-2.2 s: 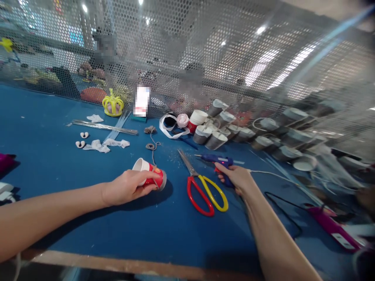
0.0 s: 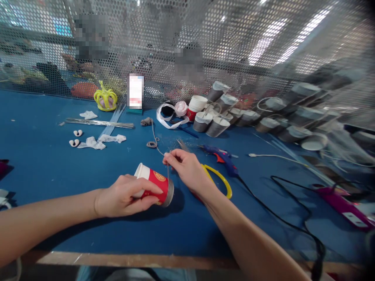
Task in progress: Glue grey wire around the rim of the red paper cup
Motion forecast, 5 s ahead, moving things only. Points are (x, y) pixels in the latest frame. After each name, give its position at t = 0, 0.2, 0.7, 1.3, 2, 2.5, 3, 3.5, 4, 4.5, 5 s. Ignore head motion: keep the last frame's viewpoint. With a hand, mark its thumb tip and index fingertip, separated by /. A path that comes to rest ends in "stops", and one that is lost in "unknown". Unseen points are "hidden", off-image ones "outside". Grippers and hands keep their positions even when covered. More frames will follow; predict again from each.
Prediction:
red paper cup: (155, 185) (154, 184) (153, 183) (152, 179) (151, 179) (153, 179) (152, 175) (146, 159) (147, 160) (156, 163) (160, 166)
grey wire: (159, 149) (159, 149) (157, 148) (155, 147) (154, 145) (154, 142) (155, 140) (154, 137) stops
left hand: (158, 197)/(158, 193) (158, 197)/(160, 194) (156, 196)/(159, 193) (153, 185)/(156, 183) (152, 185)/(157, 183) (157, 193)/(159, 190) (153, 189)/(157, 186) (150, 176)/(156, 160) (152, 153)/(154, 148) (162, 162)/(167, 155) (166, 164)/(168, 158)
right hand: (165, 153)/(165, 164) (162, 156)/(163, 167) (156, 163)/(161, 172) (150, 169)/(160, 173) (150, 171)/(160, 173) (152, 163)/(161, 173) (153, 160)/(160, 170) (160, 158)/(165, 166) (156, 170)/(165, 176) (170, 142)/(157, 153) (178, 136)/(164, 150)

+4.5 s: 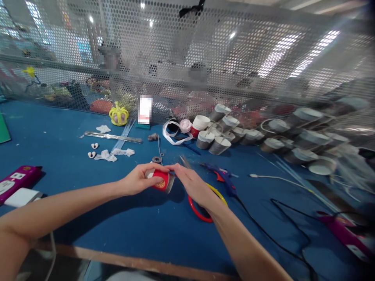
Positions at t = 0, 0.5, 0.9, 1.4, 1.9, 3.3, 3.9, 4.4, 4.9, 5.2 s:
red paper cup: (159, 180) (163, 182) (164, 182) (158, 176) (155, 169) (155, 175) stops
blue hot glue gun: (223, 176) (223, 176) (223, 176) (222, 175) (229, 161) hidden (194, 189) (193, 186) stops
left hand: (164, 179)/(169, 173) (168, 181)/(170, 175) (167, 181)/(171, 178) (160, 173)/(163, 173) (157, 170)/(161, 169) (158, 172)/(160, 172) (159, 174)/(163, 175) (159, 177)/(164, 176) (160, 181)/(166, 178) (160, 182)/(165, 181)
right hand: (172, 163)/(161, 170) (179, 158)/(167, 167) (176, 161)/(160, 168) (224, 170)/(222, 172) (221, 169)/(224, 168) unknown

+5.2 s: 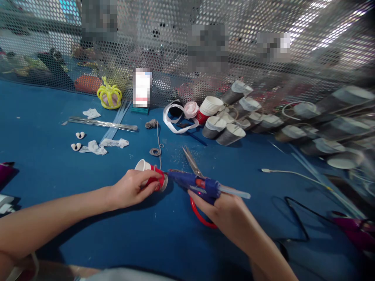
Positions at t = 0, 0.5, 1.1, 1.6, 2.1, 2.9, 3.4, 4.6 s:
blue hot glue gun: (197, 185) (197, 184) (199, 192) (198, 196) (200, 189) stops
left hand: (156, 183)/(163, 181) (156, 183)/(163, 181) (156, 178)/(162, 175) (156, 175)/(160, 174) (155, 180)/(162, 175) (156, 183)/(163, 180) (156, 176)/(161, 174) (156, 180)/(163, 176)
right hand: (192, 188)/(191, 192) (195, 185)/(192, 190) (194, 195)/(194, 199) (198, 199)/(195, 209) (195, 191)/(193, 197) (195, 190)/(190, 192) (195, 193)/(195, 206) (195, 190)/(192, 195)

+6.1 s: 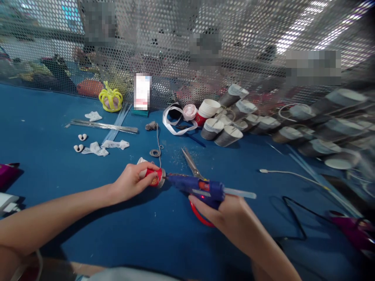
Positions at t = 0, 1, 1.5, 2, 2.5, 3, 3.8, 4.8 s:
red paper cup: (152, 173) (156, 180) (156, 182) (156, 183) (158, 186) (157, 187) stops
blue hot glue gun: (199, 188) (220, 177) (231, 171) stops
left hand: (155, 173)/(159, 171) (158, 193)/(166, 188) (158, 191)/(166, 188) (159, 181)/(164, 178) (158, 191)/(164, 188) (157, 194)/(164, 193) (156, 193)/(163, 193) (156, 190)/(163, 189)
right hand: (192, 196)/(194, 194) (203, 158)/(201, 166) (164, 167)/(163, 169) (179, 156)/(178, 163) (173, 159)/(173, 166) (169, 164)/(169, 171) (164, 167)/(167, 175) (161, 166)/(164, 175)

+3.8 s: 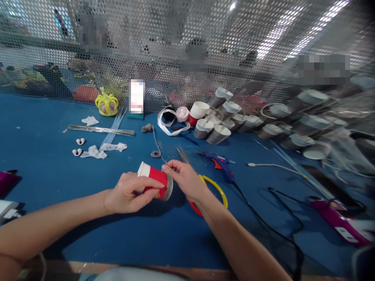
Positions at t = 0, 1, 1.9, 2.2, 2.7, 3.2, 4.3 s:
red paper cup: (155, 181) (155, 180) (151, 175) (154, 181) (154, 182) (160, 199) (150, 176)
left hand: (155, 188)/(162, 187) (155, 185)/(161, 184) (154, 167)/(158, 158) (157, 177)/(164, 171) (157, 179)/(163, 177) (162, 197)/(170, 197) (153, 174)/(157, 171)
right hand: (161, 165)/(164, 172) (159, 164)/(162, 173) (160, 184)/(169, 189) (176, 167)/(168, 171) (176, 163)/(161, 167) (161, 129)/(151, 141) (218, 165)/(220, 162)

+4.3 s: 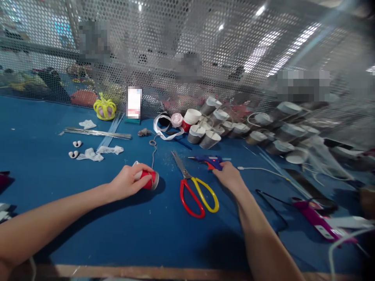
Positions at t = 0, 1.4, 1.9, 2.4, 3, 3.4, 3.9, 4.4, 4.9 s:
blue hot glue gun: (213, 163) (178, 180) (178, 181) (178, 181) (179, 182) (181, 180) stops
right hand: (210, 168)/(212, 165) (176, 190)/(173, 192) (174, 188)/(174, 194) (179, 183)/(177, 193) (180, 187)/(175, 195) (182, 188)/(176, 191) stops

